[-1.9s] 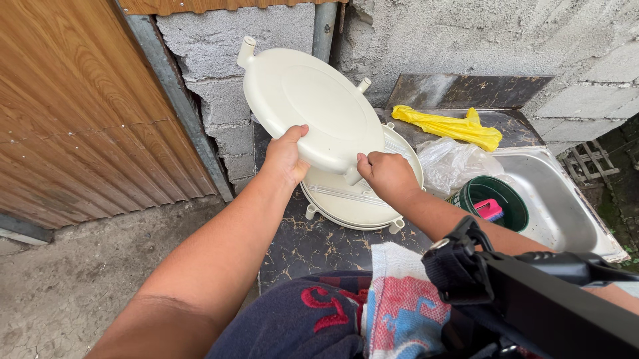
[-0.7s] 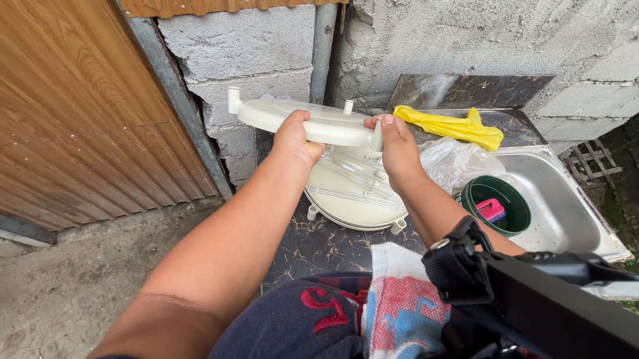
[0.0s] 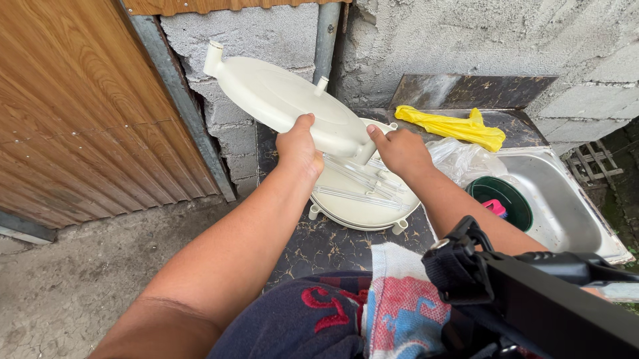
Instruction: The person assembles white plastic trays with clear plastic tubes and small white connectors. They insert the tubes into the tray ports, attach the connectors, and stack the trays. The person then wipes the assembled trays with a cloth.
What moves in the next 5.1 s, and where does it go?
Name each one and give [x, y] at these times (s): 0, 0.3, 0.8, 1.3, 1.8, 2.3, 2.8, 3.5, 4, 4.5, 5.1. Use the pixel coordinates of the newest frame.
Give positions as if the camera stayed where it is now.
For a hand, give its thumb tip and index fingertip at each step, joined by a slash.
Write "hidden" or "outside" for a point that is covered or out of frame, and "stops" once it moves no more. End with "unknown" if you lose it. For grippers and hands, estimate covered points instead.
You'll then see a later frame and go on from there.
white round plastic tray: [292, 106] [288, 93] [304, 84] [301, 99] [300, 98] [297, 98] [300, 97] [303, 88] [331, 109] [344, 98] [326, 108]
small white connector: hidden hidden hidden hidden hidden [361, 128] [373, 113] [422, 140] [423, 131] [414, 125] [410, 163]
small white connector: [323, 81] [314, 69] [351, 72] [363, 100] [351, 101] [351, 101] [357, 91] [379, 50] [416, 75] [429, 75] [412, 93]
small white connector: [216, 46] [224, 21] outside [252, 33] [242, 33] [242, 31] [241, 26] [230, 31] [273, 60] [315, 59] [308, 56]
left hand: [311, 115]/[308, 111] [323, 119]/[314, 116] [313, 92]/[309, 90] [294, 90]/[294, 89] [295, 87]/[290, 88] [292, 87]/[288, 88] [287, 88]/[286, 86] [252, 98]/[262, 94] [248, 104]/[274, 98] [329, 109]/[332, 114] [304, 124]/[304, 123]
right hand: [371, 129]/[386, 151] [371, 137]/[385, 156] [369, 127]/[383, 149] [353, 122]/[360, 134] [352, 121]/[372, 136] [358, 129]/[358, 129] [379, 105]/[364, 106] [414, 123]/[407, 122] [413, 97]/[400, 108] [403, 95]/[396, 104] [378, 204]/[371, 205]

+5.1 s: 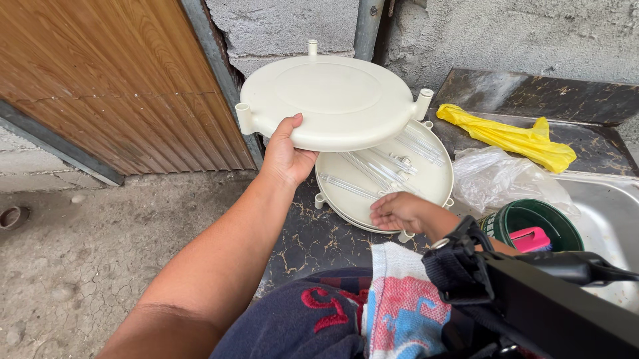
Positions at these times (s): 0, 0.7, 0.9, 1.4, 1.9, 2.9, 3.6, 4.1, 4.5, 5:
white round plastic tray: [327, 101] [324, 102] [328, 106] [334, 84] [328, 91] [328, 103] [316, 60] [348, 76] [347, 93] [320, 83]
small white connector: [393, 176] [380, 222] stops
small white connector: [426, 94] [424, 112] [427, 125] hidden hidden hidden hidden hidden hidden hidden
small white connector: [313, 42] [319, 36] [329, 35] outside [340, 19] [373, 83] [368, 29] [425, 56] [418, 84] [363, 64]
left hand: [299, 116]/[305, 114] [295, 120]/[299, 118] [302, 125]/[304, 123] [320, 118]/[320, 110] [300, 104]/[300, 99] [339, 112]/[338, 102] [352, 105]/[347, 101] [343, 107]/[346, 101] [346, 114]/[349, 111] [358, 116]/[352, 113]
right hand: [379, 208]/[373, 208] [415, 162]/[410, 161] [456, 106]/[443, 121] [425, 108]/[449, 126] [423, 115]/[433, 133] [394, 125]/[404, 143] [389, 117]/[396, 135] [375, 132]/[393, 146] [375, 139]/[392, 150] [395, 127]/[404, 146]

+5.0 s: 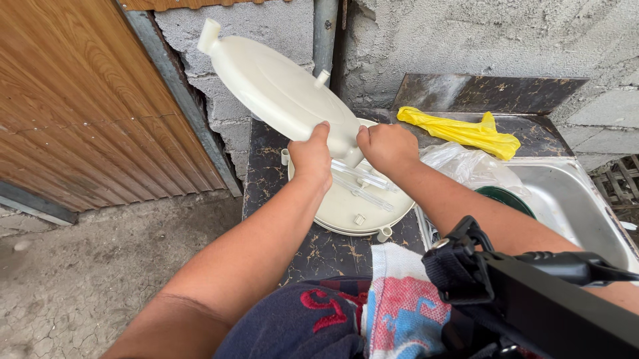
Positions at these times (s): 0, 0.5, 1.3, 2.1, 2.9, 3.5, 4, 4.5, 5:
white round plastic tray: [286, 95] [306, 81] [279, 94] [296, 92] [289, 96] [287, 98] [272, 109] [290, 108] [316, 113]
small white connector: hidden hidden hidden hidden hidden [337, 131] [339, 161] [342, 192] [342, 192]
small white connector: [324, 75] [372, 64] [326, 76] [356, 77] [351, 82] [355, 80] [331, 82] [360, 79] [414, 105]
left hand: [325, 122]/[320, 121] [314, 105]/[314, 100] [312, 108]/[310, 110] [306, 111]/[304, 106] [294, 113]/[294, 110] [288, 112]/[289, 109] [262, 120]/[262, 119] [260, 122]/[263, 124] [217, 105]/[267, 102]
right hand: [361, 131]/[371, 147] [349, 124]/[366, 135] [350, 111]/[366, 129] [336, 131]/[357, 143] [331, 141]/[341, 140] [332, 138]/[327, 130] [379, 178]/[375, 174] [396, 123]/[388, 134] [397, 116]/[386, 115]

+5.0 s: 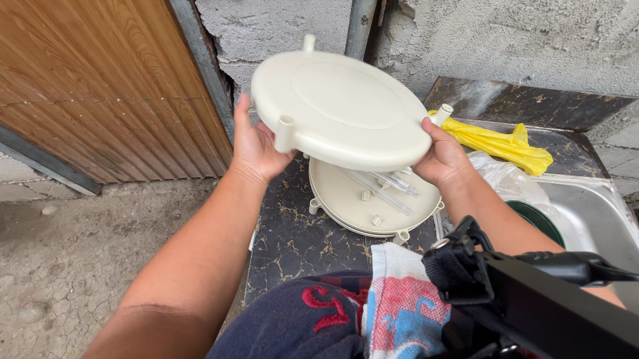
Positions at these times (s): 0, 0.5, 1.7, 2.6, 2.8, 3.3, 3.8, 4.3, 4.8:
white round plastic tray: [341, 110] [337, 97] [328, 61] [316, 102] [315, 89] [317, 88] [324, 104] [311, 92] [315, 105]
left hand: [245, 94]/[294, 96] [347, 122]/[349, 117] [366, 127]/[363, 120] [314, 109]/[317, 108] [357, 137]/[353, 132] [346, 123]/[343, 121] [294, 102]/[302, 101] [340, 127]/[336, 119] [299, 109]/[304, 109]
right hand: [425, 120]/[413, 117] [398, 121]/[389, 115] [415, 119]/[421, 137] [393, 125]/[407, 141] [401, 128]/[420, 139] [406, 115]/[419, 136] [375, 130]/[397, 140] [389, 121]/[418, 139] [383, 121]/[396, 136]

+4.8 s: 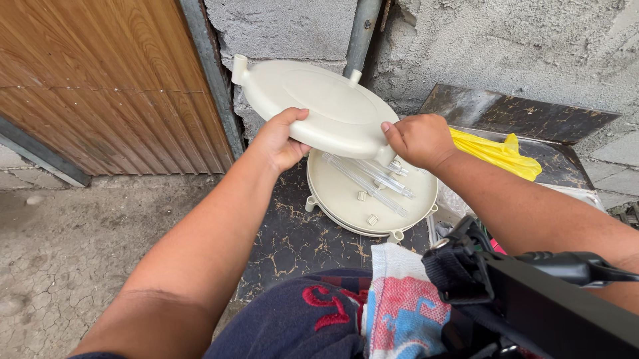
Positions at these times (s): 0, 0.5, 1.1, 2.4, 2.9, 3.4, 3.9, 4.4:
white round plastic tray: [319, 108] [308, 92] [296, 101] [376, 91] [355, 126] [368, 128] [284, 113] [255, 119]
small white connector: hidden hidden [399, 122] [363, 207] stops
left hand: [304, 111]/[307, 110] [315, 121]/[312, 112] [286, 119]/[288, 118] [310, 154]/[335, 128] [304, 168]/[293, 122] [324, 167]/[327, 174] [263, 172]/[255, 163] [241, 175]/[241, 168]
right hand: [386, 126]/[397, 141] [377, 134]/[401, 151] [399, 119]/[396, 124] [473, 105]/[425, 114] [421, 155]/[410, 147] [405, 174]/[409, 159] [422, 206]/[433, 213] [409, 220]/[405, 221]

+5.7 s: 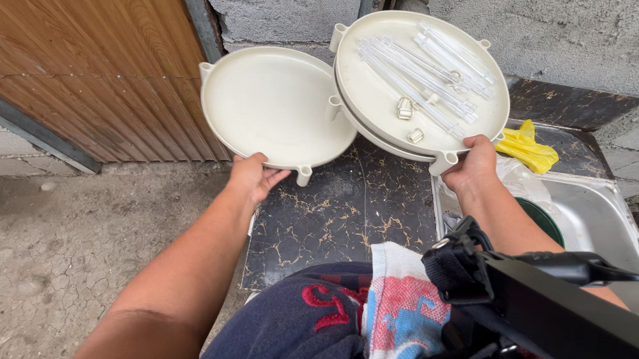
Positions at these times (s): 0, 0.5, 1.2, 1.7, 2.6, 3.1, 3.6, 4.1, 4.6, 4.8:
white round plastic tray: [280, 107] [339, 160] [349, 170] [338, 171] stops
stack of white trays holding clear tubes: [420, 83] [372, 124] [354, 149] [342, 159] stops
small white connector: [415, 136] [370, 175] [322, 200] stops
small white connector: [404, 104] [360, 146] [325, 177] stops
small white connector: [404, 114] [361, 155] [328, 186] stops
gray cloth: hidden hidden [462, 228] [462, 228] [462, 228] [444, 233] [376, 221] [365, 216] [428, 239] [424, 234]
left hand: [266, 157]/[255, 148] [317, 195]/[315, 187] [314, 204]/[312, 200] [344, 235]/[337, 242] [380, 233]/[378, 247] [396, 216]/[395, 233] [372, 207]/[376, 212] [362, 191]/[369, 208] [377, 234]/[378, 227] [400, 227]/[408, 210]
right hand: [466, 137]/[456, 131] [418, 171]/[409, 166] [388, 189]/[382, 200] [431, 210]/[426, 215] [443, 249]/[434, 268] [464, 217]/[451, 222] [430, 208]/[422, 207] [395, 220]/[388, 218] [458, 214]/[443, 209] [457, 222]/[447, 204]

